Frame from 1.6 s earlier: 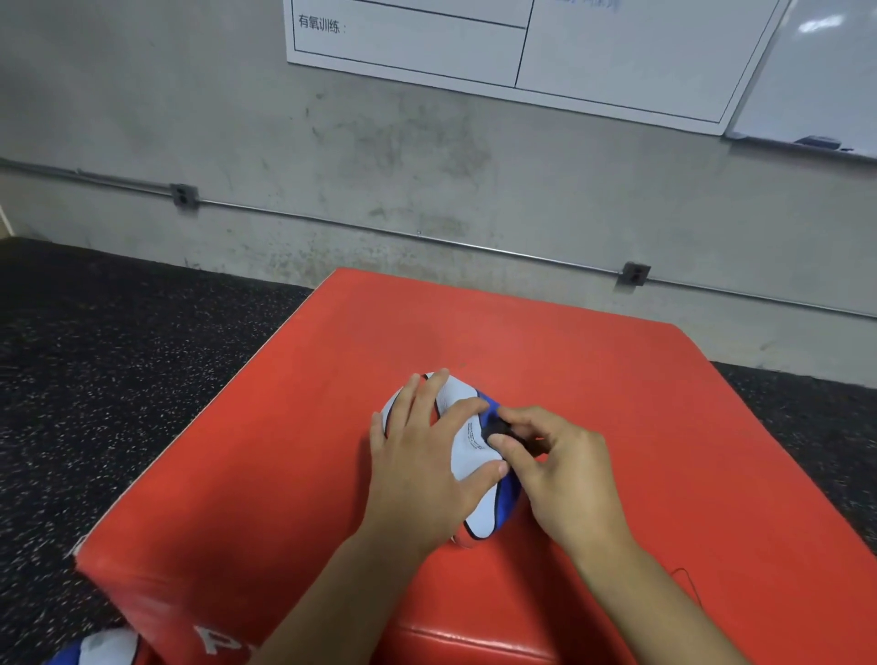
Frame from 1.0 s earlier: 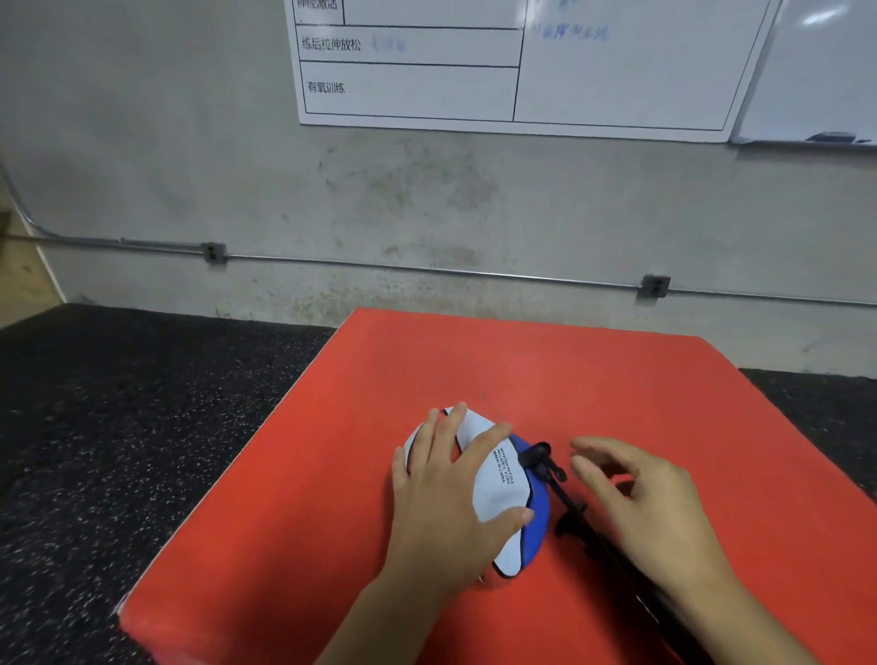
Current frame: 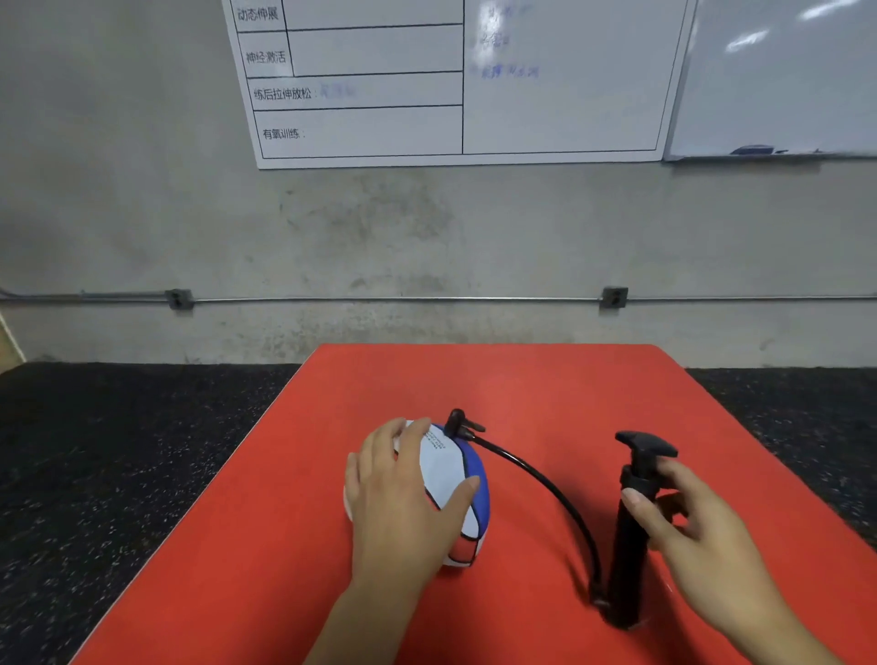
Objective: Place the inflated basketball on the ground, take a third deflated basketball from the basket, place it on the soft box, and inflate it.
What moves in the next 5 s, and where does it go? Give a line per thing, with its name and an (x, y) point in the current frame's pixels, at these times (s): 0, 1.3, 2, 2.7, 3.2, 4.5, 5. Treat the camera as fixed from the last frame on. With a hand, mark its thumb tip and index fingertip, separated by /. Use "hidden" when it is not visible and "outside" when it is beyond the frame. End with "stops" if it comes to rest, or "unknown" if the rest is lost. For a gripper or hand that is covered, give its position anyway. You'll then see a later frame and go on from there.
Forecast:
red, white and blue basketball: (422, 494) (439, 548) (538, 543) (544, 541) stops
black hand pump with hose: (632, 535) (680, 571) (768, 570) (844, 620) (874, 642) outside (853, 636)
left hand: (473, 477)/(431, 423) (463, 576)/(424, 476) (579, 598)/(517, 458) (832, 648)/(837, 552) (868, 651)/(871, 563) outside outside/(873, 573)
right hand: (623, 496)/(632, 467) (653, 539)/(672, 512) (739, 532)/(755, 510) (827, 583)/(849, 561) outside outside outside

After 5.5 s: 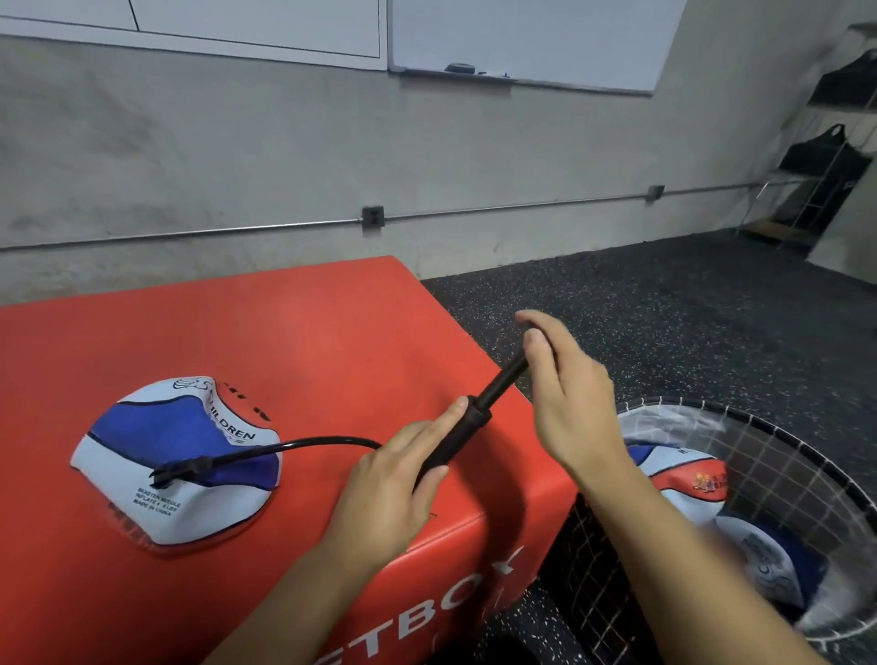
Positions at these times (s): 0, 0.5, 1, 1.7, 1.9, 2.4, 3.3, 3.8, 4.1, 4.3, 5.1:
left hand: (446, 467)/(462, 398) (443, 470)/(462, 398) (440, 464)/(455, 393) (444, 472)/(464, 398) (437, 468)/(451, 393) (440, 466)/(455, 399) (444, 449)/(450, 403) (451, 455)/(459, 412) (445, 447)/(449, 404) (446, 445)/(448, 398) (450, 458)/(464, 411)
right hand: (532, 338)/(513, 318) (539, 338)/(517, 329) (483, 373)/(469, 358) (551, 331)/(528, 324) (497, 352)/(479, 343) (534, 348)/(515, 330) (484, 380)/(462, 366) (592, 314)/(568, 296) (519, 344)/(495, 333) (487, 371)/(467, 360) (598, 318)/(572, 305)

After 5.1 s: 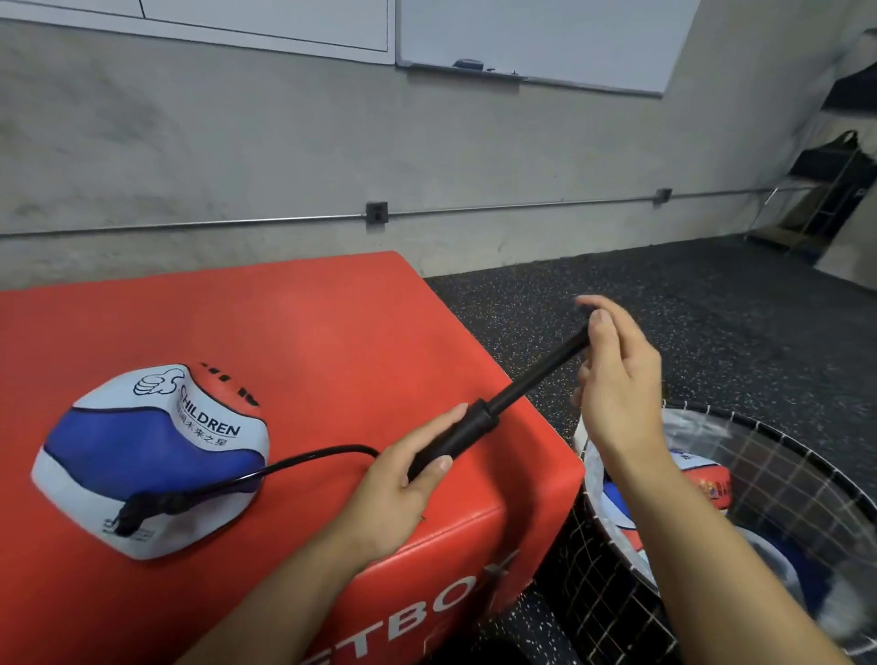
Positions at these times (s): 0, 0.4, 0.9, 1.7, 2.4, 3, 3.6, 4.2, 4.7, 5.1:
black hand pump with hose: (447, 444) (438, 433) (446, 440) (435, 430) (456, 444) (443, 437) (459, 446) (435, 434) (453, 442) (458, 444)
left hand: (446, 457)/(461, 408) (441, 445)/(448, 395) (444, 452)/(459, 400) (439, 441)/(443, 394) (450, 458)/(469, 411) (445, 447)/(451, 402) (452, 459)/(470, 413) (436, 445)/(442, 396) (448, 457)/(463, 411) (451, 461)/(466, 415)
right hand: (604, 315)/(577, 302) (493, 359)/(475, 348) (547, 330)/(528, 318) (479, 369)/(462, 355) (629, 320)/(600, 309) (492, 379)/(474, 366) (618, 335)/(589, 322) (485, 368)/(464, 359) (561, 346)/(537, 334) (623, 328)/(592, 316)

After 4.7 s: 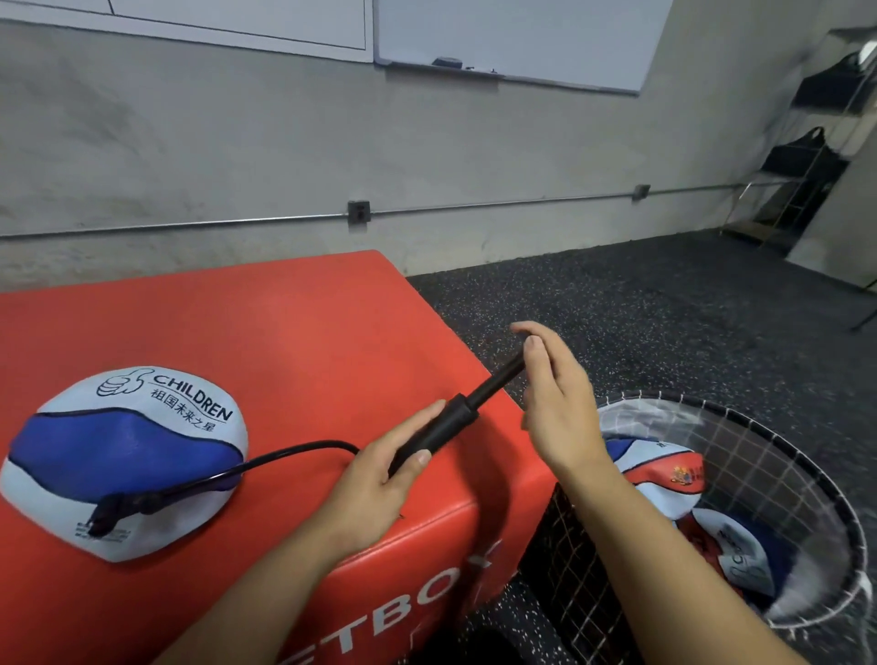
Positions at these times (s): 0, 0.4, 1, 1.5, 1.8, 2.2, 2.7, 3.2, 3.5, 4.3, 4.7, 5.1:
black hand pump with hose: (430, 436) (435, 438) (418, 427) (432, 435) (434, 437) (421, 430) (415, 424) (435, 438) (432, 436) (421, 428) (436, 438) (422, 430)
left hand: (427, 451)/(441, 406) (429, 455)/(443, 410) (417, 443)/(427, 396) (427, 451)/(440, 405) (427, 454)/(442, 409) (418, 446)/(428, 399) (420, 436)/(419, 389) (429, 455)/(443, 408) (426, 453)/(440, 405) (424, 437)/(428, 393) (430, 452)/(445, 407) (415, 446)/(426, 400)
right hand: (533, 340)/(510, 329) (591, 321)/(562, 310) (479, 351)/(457, 345) (551, 326)/(529, 314) (595, 317)/(566, 307) (513, 326)/(491, 318) (455, 360)/(439, 351) (591, 317)/(566, 307) (571, 319)/(545, 310) (472, 359)/(454, 349) (596, 320)/(569, 311) (514, 323)/(492, 316)

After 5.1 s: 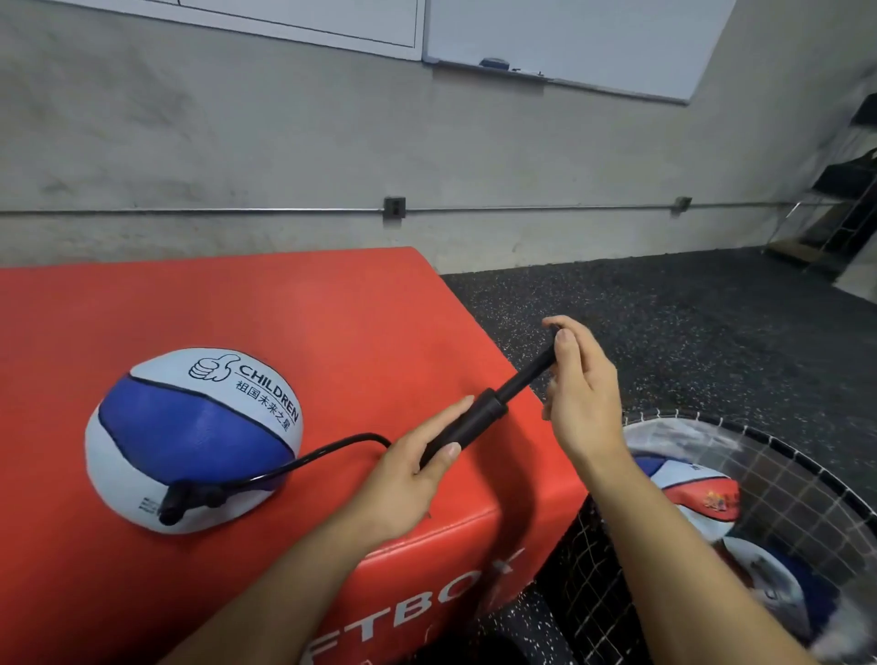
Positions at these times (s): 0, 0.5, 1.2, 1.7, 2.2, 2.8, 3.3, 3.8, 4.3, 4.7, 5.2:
red, white and blue basketball: (195, 439) (195, 439) (195, 439) (195, 439) (195, 439) (195, 439) (195, 439) (67, 488) (37, 494) (147, 398) (187, 390)
black hand pump with hose: (462, 431) (458, 429) (467, 433) (459, 428) (469, 435) (455, 423) (430, 421) (406, 430) (397, 436) (432, 408) (441, 412)
left hand: (452, 446)/(466, 401) (464, 437)/(465, 392) (458, 448)/(474, 405) (465, 438)/(468, 394) (464, 451)/(480, 407) (457, 436)/(456, 393) (419, 435)/(415, 366) (146, 449)/(164, 380) (42, 593)/(28, 397) (148, 441)/(90, 318) (225, 460)/(173, 327)
right hand: (565, 331)/(541, 322) (509, 372)/(489, 358) (606, 322)/(578, 312) (508, 372)/(491, 360) (641, 324)/(613, 310) (506, 360)/(487, 348) (456, 344)/(438, 333) (426, 343)/(411, 332) (418, 349)/(406, 334) (473, 329)/(458, 318) (483, 330)/(465, 320)

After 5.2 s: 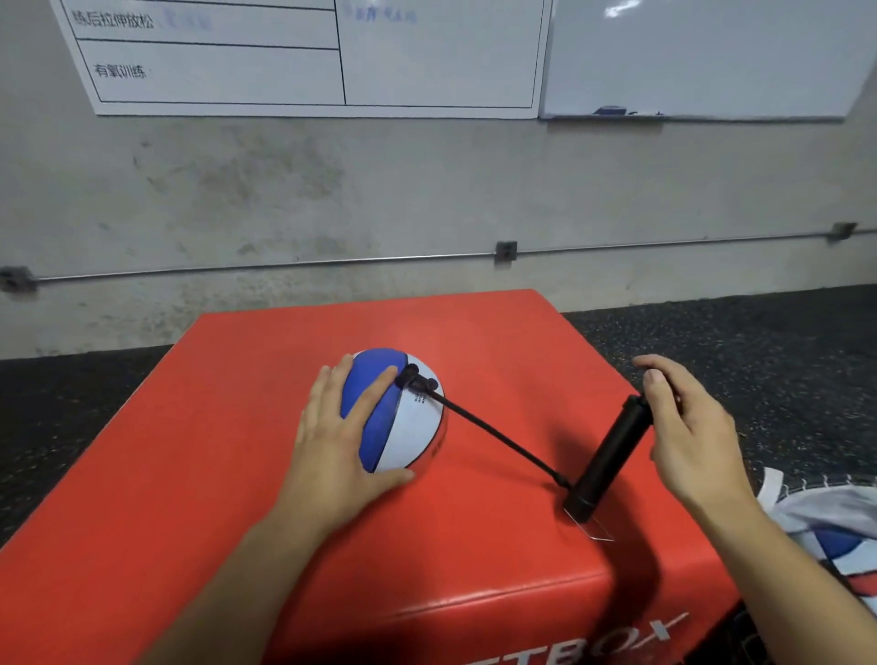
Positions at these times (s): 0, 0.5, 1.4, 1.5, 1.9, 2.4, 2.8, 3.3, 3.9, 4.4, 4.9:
red, white and blue basketball: (380, 415) (411, 430) (414, 420) (411, 423) (406, 424) (399, 425) stops
black hand pump with hose: (610, 452) (649, 465) (656, 464) (657, 468) (631, 460) (645, 470) (661, 478) (683, 487) (653, 473) (679, 486) (659, 476)
left hand: (417, 477)/(389, 364) (441, 470)/(400, 358) (471, 453)/(434, 356) (469, 445)/(430, 358) (466, 450)/(434, 371) (611, 500)/(592, 417) (644, 503)/(668, 441) (655, 512)/(694, 459) (637, 501)/(659, 442) (655, 511)/(691, 459) (642, 505)/(672, 445)
right hand: (653, 376)/(633, 365) (677, 390)/(653, 372) (700, 389)/(675, 368) (701, 388)/(676, 371) (673, 391)/(652, 376) (699, 401)/(675, 385) (726, 411)/(699, 397) outside/(856, 359) (715, 404)/(684, 389) outside/(844, 357) (752, 398)/(718, 384)

